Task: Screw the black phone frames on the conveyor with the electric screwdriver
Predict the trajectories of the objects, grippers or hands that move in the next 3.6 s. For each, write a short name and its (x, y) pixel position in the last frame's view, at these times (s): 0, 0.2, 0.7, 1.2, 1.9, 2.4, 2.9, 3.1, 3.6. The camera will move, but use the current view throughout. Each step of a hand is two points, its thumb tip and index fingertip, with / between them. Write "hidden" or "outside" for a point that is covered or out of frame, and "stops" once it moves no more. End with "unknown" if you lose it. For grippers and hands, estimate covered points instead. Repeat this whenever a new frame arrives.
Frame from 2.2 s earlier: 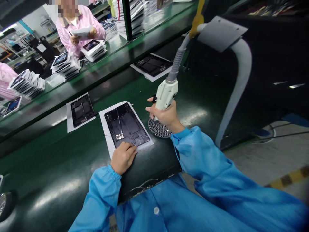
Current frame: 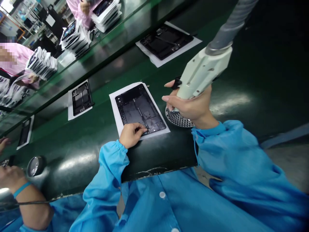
white electric screwdriver: (203, 72) (204, 72) (201, 74) (161, 93) (157, 100) (154, 97) (201, 52) (196, 54) (190, 58)
small circuit board with ribbon cable: (142, 119) (142, 120) (140, 122) (134, 112) stops
left hand: (145, 130)/(146, 131) (145, 130)/(144, 131) (148, 136)/(148, 133) (144, 128)/(149, 125) (146, 129)/(150, 124) (144, 128)/(148, 124) (143, 127)/(142, 119) stops
right hand: (160, 96)/(166, 91) (159, 97)/(167, 89) (161, 99)/(165, 91) (137, 110)/(142, 108) (136, 117)/(137, 107) (134, 116)/(136, 111) (165, 81)/(172, 76) (162, 83)/(169, 77) (160, 85)/(166, 79)

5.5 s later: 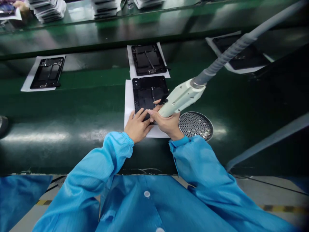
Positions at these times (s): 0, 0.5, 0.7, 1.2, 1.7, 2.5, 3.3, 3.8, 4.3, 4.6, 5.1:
white electric screwdriver: (182, 98) (280, 67) outside (299, 81) (261, 82) (242, 78) (248, 81) (292, 87) (242, 88) (240, 88) (236, 89)
black phone frame on white sheet: (151, 98) (151, 98) (152, 108) (136, 102) (90, 56) (81, 62) stops
black phone frame on white sheet: (148, 59) (148, 59) (148, 59) (148, 59) (148, 59) (138, 49) (154, 99) (149, 100) stops
small circuit board with ribbon cable: (163, 108) (163, 108) (161, 117) (145, 112) hidden hidden hidden hidden hidden hidden hidden
left hand: (152, 126)/(152, 119) (145, 131)/(147, 125) (130, 118)/(126, 115) (110, 107)/(105, 113) (71, 59)/(60, 51) (127, 71)/(129, 72) (148, 123)/(150, 123) (143, 125)/(144, 124) (140, 124)/(140, 125) stops
right hand: (146, 112)/(153, 107) (221, 93)/(214, 81) (257, 86)/(268, 74) (241, 96)/(255, 96) (224, 90)/(239, 95) (227, 86)/(233, 82) (221, 91)/(235, 91) (226, 90)/(235, 90) (200, 93)/(207, 92) (198, 95)/(206, 93) (196, 96)/(203, 93)

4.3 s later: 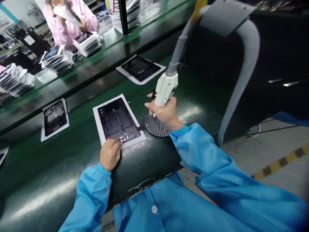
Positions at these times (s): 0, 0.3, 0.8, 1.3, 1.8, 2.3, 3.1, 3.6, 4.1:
white electric screwdriver: (165, 90) (164, 90) (164, 92) (170, 89) (169, 91) (167, 85) (136, 110) (134, 114) (140, 108)
left hand: (121, 144)/(122, 144) (122, 145)/(123, 144) (122, 143)/(123, 142) (125, 132)/(123, 135) (123, 136)/(123, 137) (126, 138)/(124, 140) (129, 139)/(131, 137) stops
right hand: (145, 103)/(149, 100) (145, 105)/(149, 101) (144, 105)/(148, 102) (147, 105)/(151, 102) (146, 106)/(150, 102) (147, 104)/(149, 96) (117, 125)/(120, 120) (118, 128)/(120, 123) (120, 125)/(121, 117)

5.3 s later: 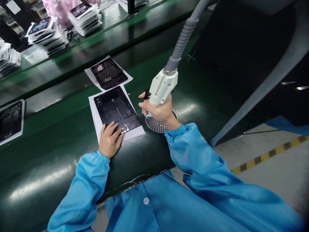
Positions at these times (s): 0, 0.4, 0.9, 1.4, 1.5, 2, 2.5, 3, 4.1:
white electric screwdriver: (162, 88) (160, 88) (175, 80) (129, 108) (129, 109) (130, 111) (124, 111) (124, 111) (160, 84)
left hand: (123, 134)/(122, 130) (123, 134)/(122, 130) (125, 135)/(124, 130) (128, 138)/(127, 130) (128, 138)/(127, 130) (129, 138)/(127, 130) (129, 138)/(127, 131) (129, 138)/(127, 131) (123, 135)/(126, 133)
right hand: (139, 104)/(141, 99) (138, 104)/(140, 100) (133, 106)/(138, 98) (111, 125)/(112, 118) (111, 126)/(112, 119) (112, 128)/(111, 120) (107, 131)/(110, 123) (106, 132)/(112, 122) (130, 107)/(136, 98)

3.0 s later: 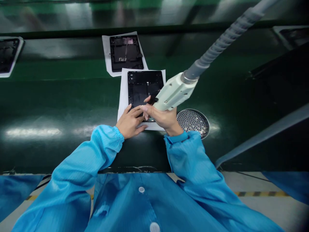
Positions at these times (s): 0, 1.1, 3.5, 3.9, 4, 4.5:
white electric screwdriver: (175, 93) (252, 77) (187, 96) (178, 97) (177, 96) (191, 86)
left hand: (146, 126)/(147, 118) (142, 120)/(144, 120) (196, 102)/(197, 78) (189, 106)/(193, 79) (192, 102)/(192, 78) (138, 123)/(137, 121)
right hand: (140, 108)/(146, 101) (187, 91)/(195, 84) unknown

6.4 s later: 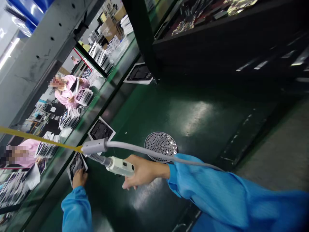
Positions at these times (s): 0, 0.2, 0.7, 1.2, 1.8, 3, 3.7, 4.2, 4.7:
white electric screwdriver: (121, 167) (124, 164) (140, 135) (145, 122) (145, 124) (147, 123) (147, 125) stops
black phone frame on white sheet: (77, 166) (83, 166) (119, 167) (128, 161) stops
small circuit board with ribbon cable: hidden hidden (117, 167) (126, 166) (126, 166) (126, 164) (133, 171) (135, 173) (131, 168)
left hand: (86, 172)/(87, 169) (89, 170)/(89, 167) (139, 182)/(141, 177) (147, 180)/(149, 176) (149, 181)/(152, 176) (131, 170)/(131, 167) (144, 176)/(146, 175) (145, 175)/(146, 175) (147, 176)/(148, 171)
right hand: (123, 191)/(122, 180) (125, 186)/(123, 177) (130, 159)/(132, 150) (134, 141)/(136, 135) (137, 141)/(137, 135) (136, 142)/(139, 136) (135, 144)/(138, 138) (136, 145)/(138, 138) (131, 148)/(135, 141)

